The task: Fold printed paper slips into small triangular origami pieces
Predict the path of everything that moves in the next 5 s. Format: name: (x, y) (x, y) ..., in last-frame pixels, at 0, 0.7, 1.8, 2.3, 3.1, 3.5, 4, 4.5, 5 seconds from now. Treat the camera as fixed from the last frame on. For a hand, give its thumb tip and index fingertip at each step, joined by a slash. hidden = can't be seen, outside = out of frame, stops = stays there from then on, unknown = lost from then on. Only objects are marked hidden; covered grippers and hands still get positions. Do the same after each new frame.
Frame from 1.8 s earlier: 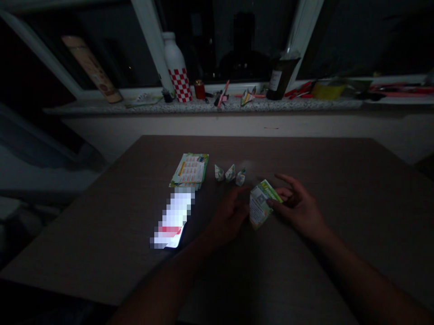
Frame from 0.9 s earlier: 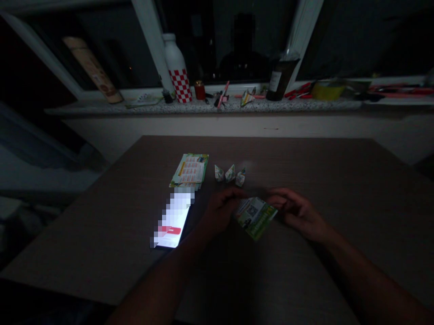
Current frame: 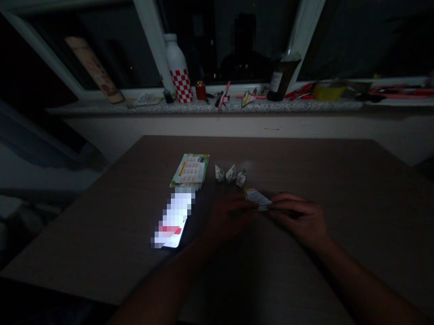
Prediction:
green and white printed paper slip: (258, 200) (265, 204) (263, 206) (263, 206) (263, 206) (263, 206) (266, 207) (259, 197) (259, 200)
left hand: (257, 215)/(259, 209) (254, 209)/(243, 200) (255, 207)/(254, 204) (255, 206)/(254, 204) (255, 206)/(253, 205) (253, 206)/(252, 205) (257, 211)/(257, 213) (252, 203)/(252, 207) (253, 204)/(252, 208)
right hand: (270, 213)/(268, 210) (269, 209)/(273, 216) (267, 210)/(272, 219) (267, 209)/(273, 221) (267, 209)/(273, 221) (267, 210)/(273, 220) (269, 205)/(273, 196) (261, 209)/(264, 216) (266, 205)/(268, 218)

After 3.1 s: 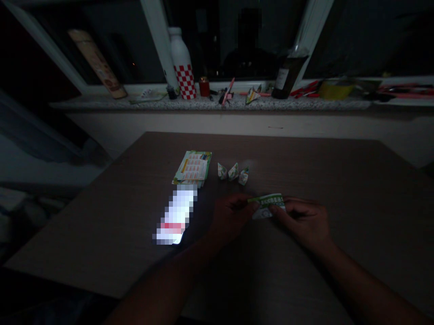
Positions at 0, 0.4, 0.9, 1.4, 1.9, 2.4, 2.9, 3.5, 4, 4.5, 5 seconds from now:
green and white printed paper slip: (267, 205) (267, 205) (271, 206) (263, 195) (263, 198) (266, 202) (266, 203) (265, 202) (260, 204) stops
left hand: (258, 205)/(256, 203) (257, 205)/(256, 204) (261, 210)/(261, 212) (256, 201)/(256, 206) (257, 202)/(256, 206) (260, 205)/(256, 209) (258, 206)/(255, 208) (255, 205)/(252, 207) (249, 205)/(248, 210) (256, 205)/(258, 203) (257, 208)/(257, 206)
right hand: (271, 208)/(278, 220) (271, 208)/(277, 219) (274, 204)/(277, 194) (266, 208)/(268, 215) (270, 204)/(272, 217) (272, 203)/(277, 222) (276, 197)/(280, 218) (283, 196)/(280, 218) (277, 205)/(271, 201) (273, 206)/(269, 206) (268, 209)/(266, 208)

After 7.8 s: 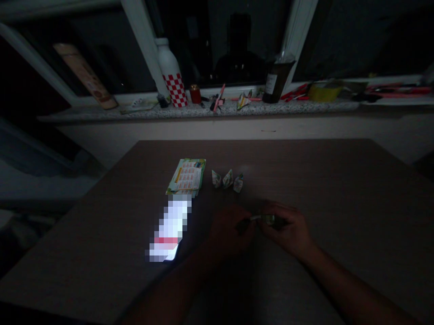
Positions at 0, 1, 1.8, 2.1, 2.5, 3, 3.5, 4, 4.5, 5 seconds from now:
green and white printed paper slip: (262, 218) (258, 210) (260, 215) (258, 213) (258, 206) (255, 206) (256, 207) (258, 212) (253, 213) (255, 216)
left hand: (254, 224)/(253, 223) (246, 216)/(243, 224) (257, 216)/(257, 226) (256, 214)/(258, 221) (257, 213)/(256, 222) (254, 210)/(257, 220) (246, 206)/(247, 203) (247, 230)/(260, 216) (248, 224)/(252, 222) (250, 232)/(250, 231)
right hand: (259, 220)/(261, 222) (278, 202)/(276, 201) (270, 202)/(267, 215) (275, 200)/(270, 216) (260, 216)/(262, 222) (277, 203)/(279, 216) (265, 207)/(263, 208) (266, 206)/(260, 201) (259, 210)/(259, 201) (263, 211)/(260, 200)

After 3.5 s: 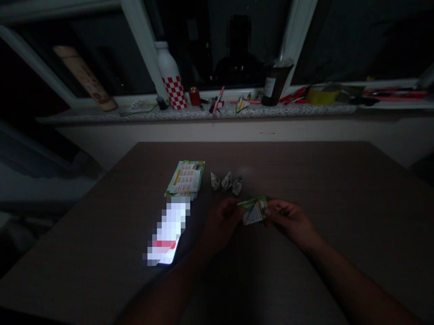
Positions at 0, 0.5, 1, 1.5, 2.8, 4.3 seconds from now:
green and white printed paper slip: (254, 210) (257, 215) (251, 216) (253, 219) (251, 221) (251, 222)
left hand: (244, 209)/(245, 205) (245, 233)/(258, 219) (246, 227)/(250, 225) (248, 236)/(248, 234) (244, 228)/(243, 230) (243, 221)/(240, 223)
right hand: (263, 210)/(261, 211) (264, 209)/(258, 204) (257, 213)/(257, 204) (261, 214)/(258, 202) (259, 232)/(252, 223) (258, 231)/(250, 220)

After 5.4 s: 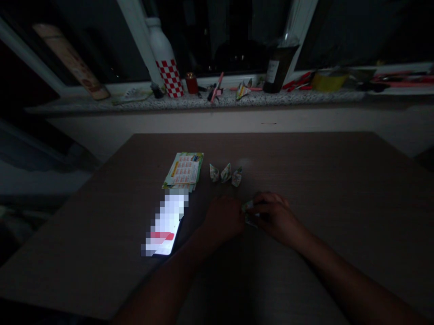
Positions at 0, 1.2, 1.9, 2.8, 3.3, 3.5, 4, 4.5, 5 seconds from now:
left hand: (243, 213)/(238, 215) (252, 219)/(238, 216) (247, 219)/(235, 215) (247, 222)/(249, 215) (250, 212)/(249, 210) (249, 211)/(249, 211) (251, 213)/(250, 212) (251, 217)/(253, 217) (254, 220)/(254, 220)
right hand: (251, 217)/(247, 214) (257, 224)/(246, 214) (258, 224)/(246, 213) (255, 221)/(248, 216) (261, 210)/(259, 209) (261, 211)/(260, 210) (259, 214)/(259, 212) (262, 218)/(259, 217) (260, 221)/(258, 224)

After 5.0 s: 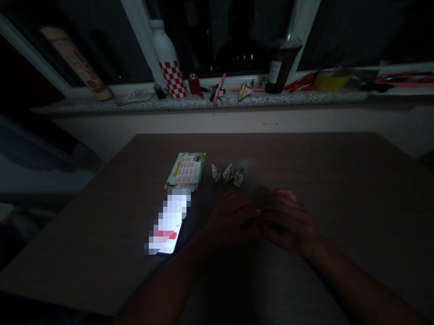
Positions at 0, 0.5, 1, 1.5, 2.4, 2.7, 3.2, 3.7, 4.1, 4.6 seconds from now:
left hand: (256, 219)/(256, 220) (251, 217)/(252, 220) (252, 218)/(251, 220) (253, 218)/(254, 219) (248, 218)/(248, 208) (256, 220)/(258, 219) (257, 223)/(256, 219) stops

